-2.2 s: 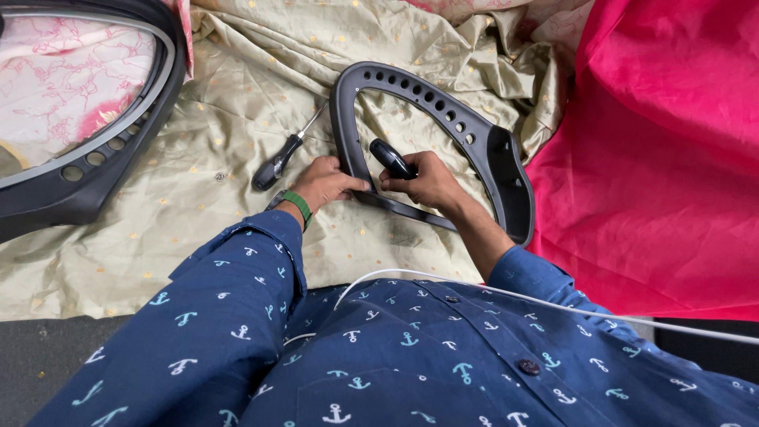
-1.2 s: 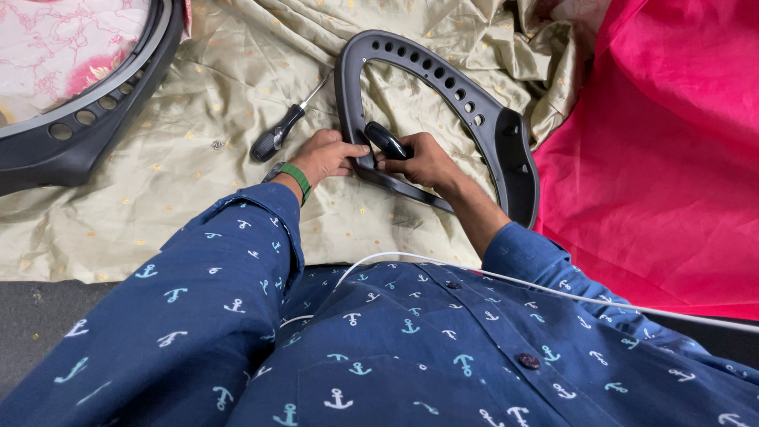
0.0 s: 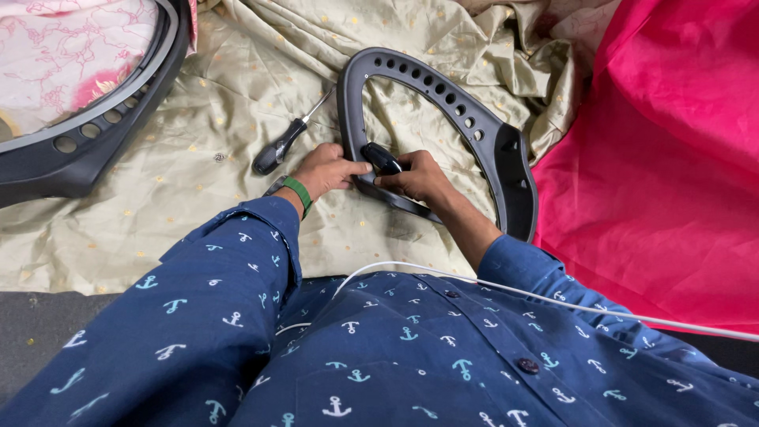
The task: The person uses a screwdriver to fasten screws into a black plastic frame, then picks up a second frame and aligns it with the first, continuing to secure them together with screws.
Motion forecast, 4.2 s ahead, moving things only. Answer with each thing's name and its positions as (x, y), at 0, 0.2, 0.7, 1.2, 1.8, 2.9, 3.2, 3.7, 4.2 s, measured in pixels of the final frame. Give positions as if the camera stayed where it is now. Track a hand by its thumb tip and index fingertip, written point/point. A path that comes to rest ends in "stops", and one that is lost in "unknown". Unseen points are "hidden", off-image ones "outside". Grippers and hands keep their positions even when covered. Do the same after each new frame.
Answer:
black-handled screwdriver: (387, 163) (388, 163) (388, 165) (388, 166) (387, 167) (390, 168) (392, 166) (395, 165) (428, 129)
right hand: (380, 184)/(387, 179) (381, 185)/(390, 182) (379, 187)/(393, 191) (380, 188)/(387, 191) (376, 188)/(389, 191) (382, 189)/(379, 179) (383, 185)/(382, 178) (386, 184)/(384, 174) (412, 141)/(419, 132)

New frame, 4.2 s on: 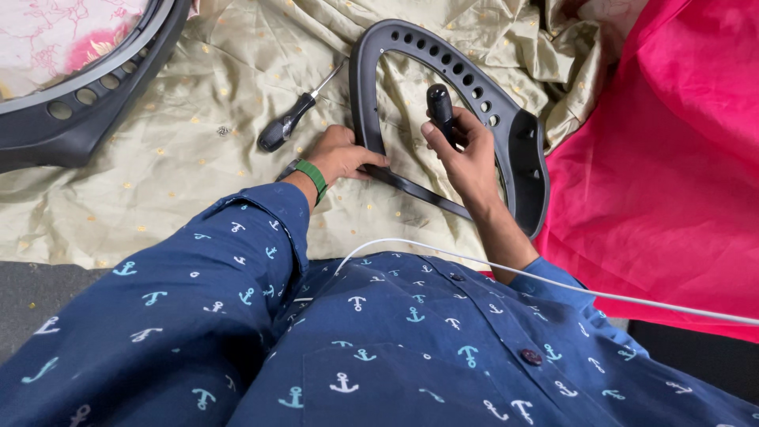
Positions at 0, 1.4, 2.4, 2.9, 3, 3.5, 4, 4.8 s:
black-handled screwdriver: (442, 116) (449, 122) (431, 125) (426, 126) (424, 124) (429, 132) (417, 132) (419, 132)
left hand: (385, 164)/(380, 154) (380, 135)/(366, 145) (380, 138)/(366, 145) (380, 138)/(366, 146) (380, 138)/(366, 146) (379, 138)/(365, 147) (377, 139)/(360, 147) (376, 140)/(357, 149)
right hand: (425, 129)/(433, 119) (446, 127)/(496, 75) (422, 133)/(454, 86) (410, 134)/(441, 91) (414, 138)/(441, 79) (417, 137)/(441, 103) (418, 126)/(416, 80) (413, 128)/(426, 113)

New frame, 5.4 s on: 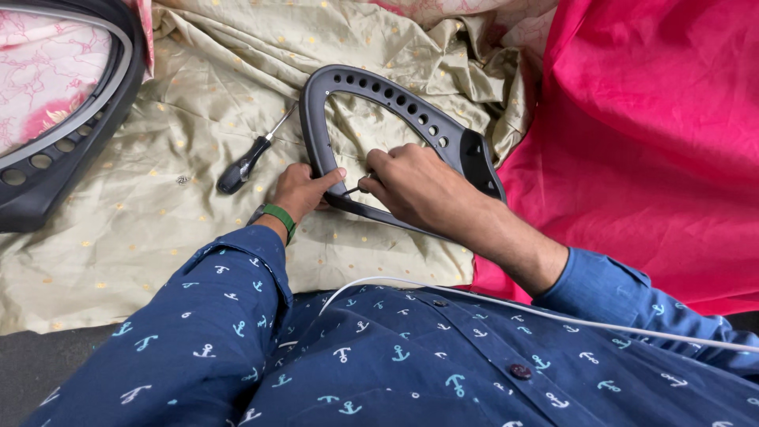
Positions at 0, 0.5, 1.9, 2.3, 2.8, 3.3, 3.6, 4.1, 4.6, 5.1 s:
left hand: (344, 172)/(327, 185) (344, 175)/(328, 188) (343, 192)/(340, 188) (341, 193)/(334, 186) (342, 195)/(336, 186) (347, 186)/(339, 184) stops
right hand: (361, 187)/(382, 177) (373, 188)/(366, 171) (380, 185)/(362, 166) (380, 185)/(370, 170) (361, 175)/(385, 168) (380, 176)/(376, 160) (359, 173)/(381, 178) (368, 186)/(362, 162) (357, 176)/(380, 160) (379, 187)/(368, 165)

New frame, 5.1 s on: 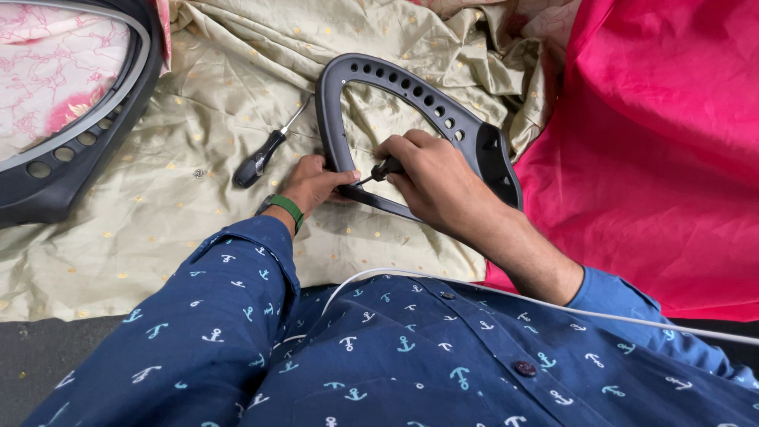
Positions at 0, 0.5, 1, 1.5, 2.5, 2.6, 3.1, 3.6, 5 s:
black-handled screwdriver: (383, 170) (387, 175) (379, 166) (384, 160) (379, 163) (378, 163) (367, 174) (376, 168) (381, 170)
right hand: (393, 176)/(382, 154) (383, 180)/(399, 168) (385, 173)/(377, 145) (380, 162)/(391, 141) (381, 170)/(377, 154) (379, 169)/(375, 145) (386, 172)/(376, 170) (378, 175)/(391, 162) (382, 180)/(388, 166)

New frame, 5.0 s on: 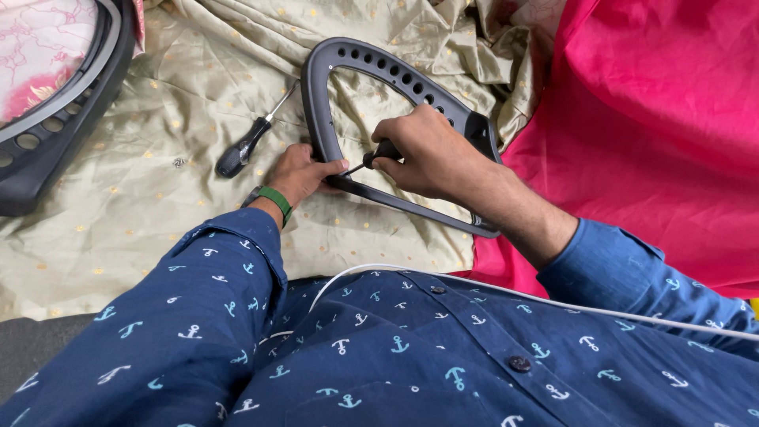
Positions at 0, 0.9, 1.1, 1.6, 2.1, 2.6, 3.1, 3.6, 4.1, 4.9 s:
black plastic armrest frame with holes: (401, 135) (410, 134) (411, 136) (408, 140) (407, 136) (410, 135) (443, 112) (457, 100) (468, 96) (468, 114)
black-handled screwdriver: (375, 155) (526, 183) (547, 190) (515, 176) (516, 175) (513, 174) (544, 166) (552, 160) (559, 160) (565, 171)
left hand: (347, 164)/(334, 161) (344, 169)/(340, 161) (342, 170)/(338, 163) (343, 168)/(335, 163) (335, 144)/(330, 161) (343, 146)/(333, 157) (380, 115)/(358, 131) (382, 103)/(364, 122) (390, 96)/(373, 112) (345, 129)/(349, 131)
right hand: (376, 166)/(382, 152) (528, 198)/(514, 189) (525, 205)/(527, 201) (487, 193)/(510, 197) (484, 192)/(511, 201) (487, 191)/(506, 198) (513, 182)/(531, 198) (521, 174)/(536, 191) (527, 174)/(543, 194) (543, 178)/(553, 175)

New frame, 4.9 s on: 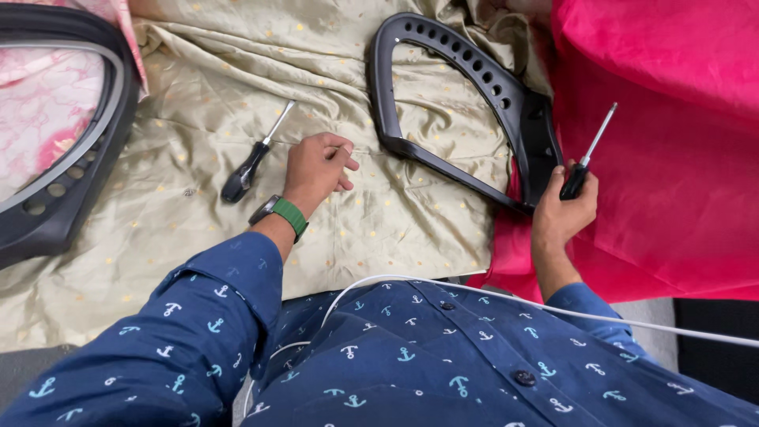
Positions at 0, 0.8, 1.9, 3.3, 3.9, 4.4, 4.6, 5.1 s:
black-handled screwdriver: (586, 161) (413, 184) (399, 195) stops
curved gray plastic trim strip: hidden (109, 151) (162, 135) (178, 124) (183, 128) (184, 134) stops
left hand: (346, 149)/(350, 149) (137, 165)/(100, 147) (170, 147)/(148, 160) (188, 137)/(163, 141) (192, 141)/(169, 154) (189, 151)/(175, 151) (184, 154)/(178, 153) (176, 156)/(172, 162)
right hand: (562, 171)/(573, 167) (401, 195)/(404, 202) (388, 206)/(389, 212) stops

